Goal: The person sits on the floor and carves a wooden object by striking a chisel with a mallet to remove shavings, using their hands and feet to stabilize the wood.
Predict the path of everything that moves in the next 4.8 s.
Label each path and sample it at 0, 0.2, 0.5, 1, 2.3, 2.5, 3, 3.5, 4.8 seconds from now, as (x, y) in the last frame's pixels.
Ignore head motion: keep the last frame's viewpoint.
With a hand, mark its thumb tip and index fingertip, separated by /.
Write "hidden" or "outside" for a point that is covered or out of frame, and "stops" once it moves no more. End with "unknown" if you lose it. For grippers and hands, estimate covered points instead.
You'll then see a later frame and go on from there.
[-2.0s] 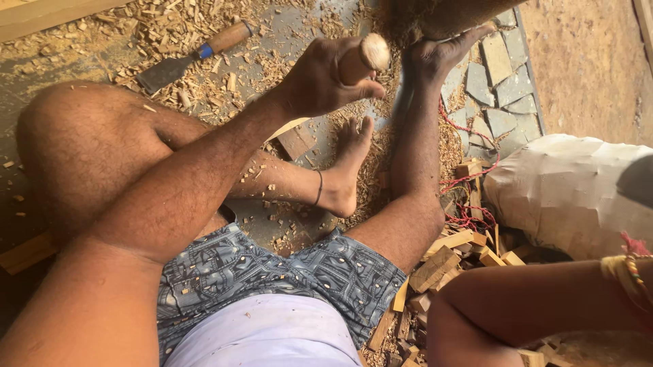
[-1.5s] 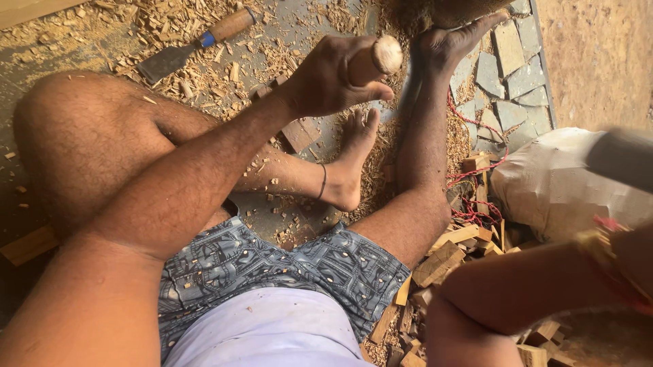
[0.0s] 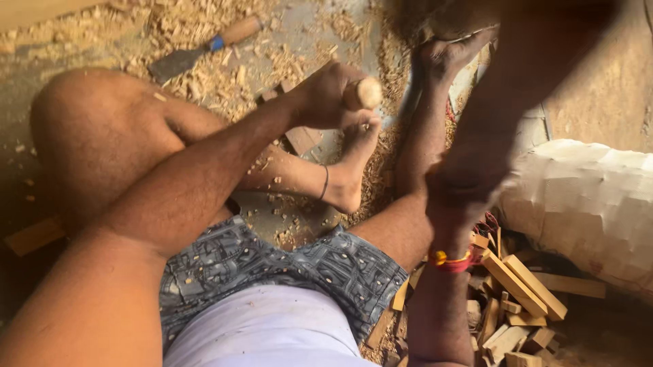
narrow chisel with light wooden handle: (357, 95) (359, 96) (360, 78) (365, 73) (358, 7) (354, 18) (273, 55) (269, 61) (299, 97)
wooden mallet: (505, 107) (417, 96) (411, 131) (384, 150) (386, 152) (387, 154) (382, 152) (383, 151) (388, 79)
left hand: (372, 123)/(364, 110) (373, 116)/(370, 101) (377, 83)/(372, 78) (388, 80)/(372, 75) (384, 23)/(371, 17) (387, 33)/(388, 25) (312, 62)/(301, 60) (308, 66)/(293, 64) (338, 109)/(332, 95)
right hand: (444, 167)/(477, 128) (425, 174)/(459, 134) (375, 174)/(387, 160) (365, 170)/(375, 156) (366, 177)/(374, 164) (366, 177)/(374, 165) (364, 173)/(374, 161) (363, 174)/(375, 160) (464, 110)/(465, 79)

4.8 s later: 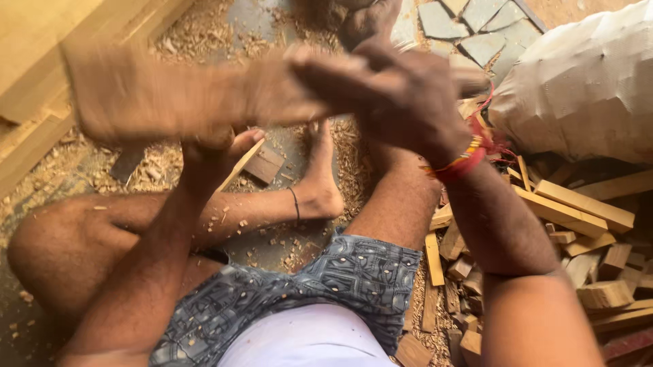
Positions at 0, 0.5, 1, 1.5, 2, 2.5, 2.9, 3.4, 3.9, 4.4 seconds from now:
narrow chisel with light wooden handle: (212, 141) (230, 124) (239, 129) (252, 116) (262, 139) (236, 153) (216, 144) (131, 72) (186, 103) (202, 113)
wooden mallet: (245, 94) (316, 53) (296, 71) (327, 128) (330, 126) (327, 127) (325, 131) (325, 126) (337, 125) (334, 127)
left hand: (256, 132)/(243, 123) (269, 127)/(262, 125) (273, 130)/(267, 126) (284, 124)/(266, 99) (283, 150)/(272, 148) (268, 151)/(258, 156) (264, 141)/(258, 147) (181, 95)/(167, 41) (229, 114)/(216, 84) (250, 118)/(240, 110)
right hand: (344, 79)/(313, 55) (365, 87)/(346, 52) (360, 114)/(353, 68) (327, 159)/(329, 125) (329, 161)/(332, 132) (326, 163)/(328, 134) (324, 167)/(328, 136) (325, 164)/(332, 131) (338, 154)/(336, 136) (333, 157)/(333, 134)

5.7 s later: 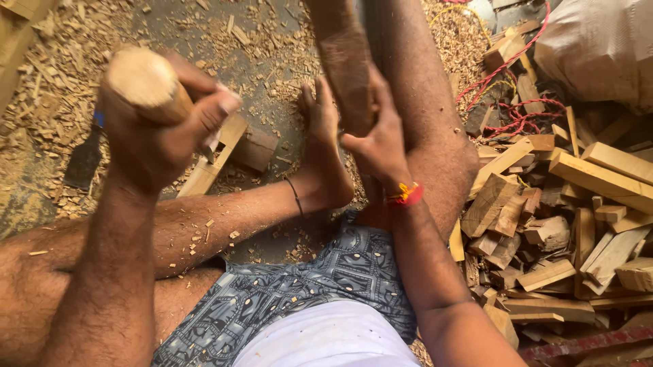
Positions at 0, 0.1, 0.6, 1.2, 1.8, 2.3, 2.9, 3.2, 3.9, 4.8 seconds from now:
narrow chisel with light wooden handle: (168, 102) (183, 126) (184, 191) (182, 184) (183, 193) (188, 196) (171, 210) (63, 278) (152, 112) (122, 128)
wooden mallet: (345, 61) (386, 50) (226, 20) outside (343, 36) (305, 52) (243, 174) (290, 51) (281, 80) (258, 88)
wide chisel with blue collar: (96, 124) (96, 124) (96, 124) (96, 124) (96, 124) (96, 124) (96, 124) (96, 124) (96, 124) (86, 113)
left hand: (234, 95)/(219, 100) (239, 107)/(222, 112) (227, 135)/(212, 129) (223, 142)/(211, 132) (205, 143)/(192, 136) (208, 142)/(196, 143) (205, 149)/(189, 155) (83, 204)/(67, 182) (169, 140)/(141, 103) (118, 64)/(102, 43)
right hand: (344, 132)/(374, 58) (360, 121)/(403, 49) (367, 59)/(355, 16) (364, 58)/(350, 1) (330, 102)/(308, 33) (347, 113)/(357, 59) (320, 133)/(267, 118) (321, 125)/(332, 49) (295, 147)/(312, 79) (299, 127)/(302, 92)

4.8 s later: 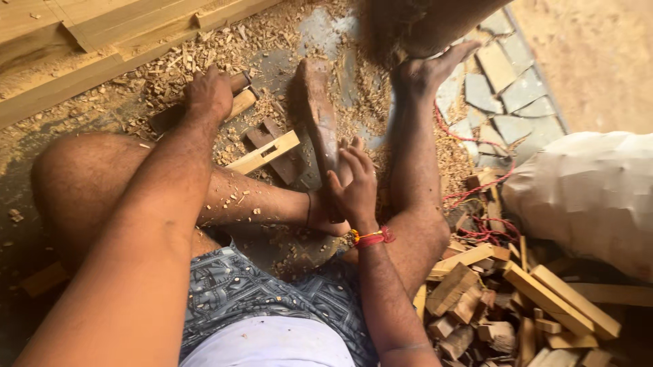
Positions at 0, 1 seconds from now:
wooden mallet: (321, 133) (331, 95)
wide chisel with blue collar: (204, 99) (408, 176)
left hand: (228, 85)/(224, 70) (353, 150)/(363, 118)
right hand: (330, 174)/(343, 151) (313, 155)/(322, 141)

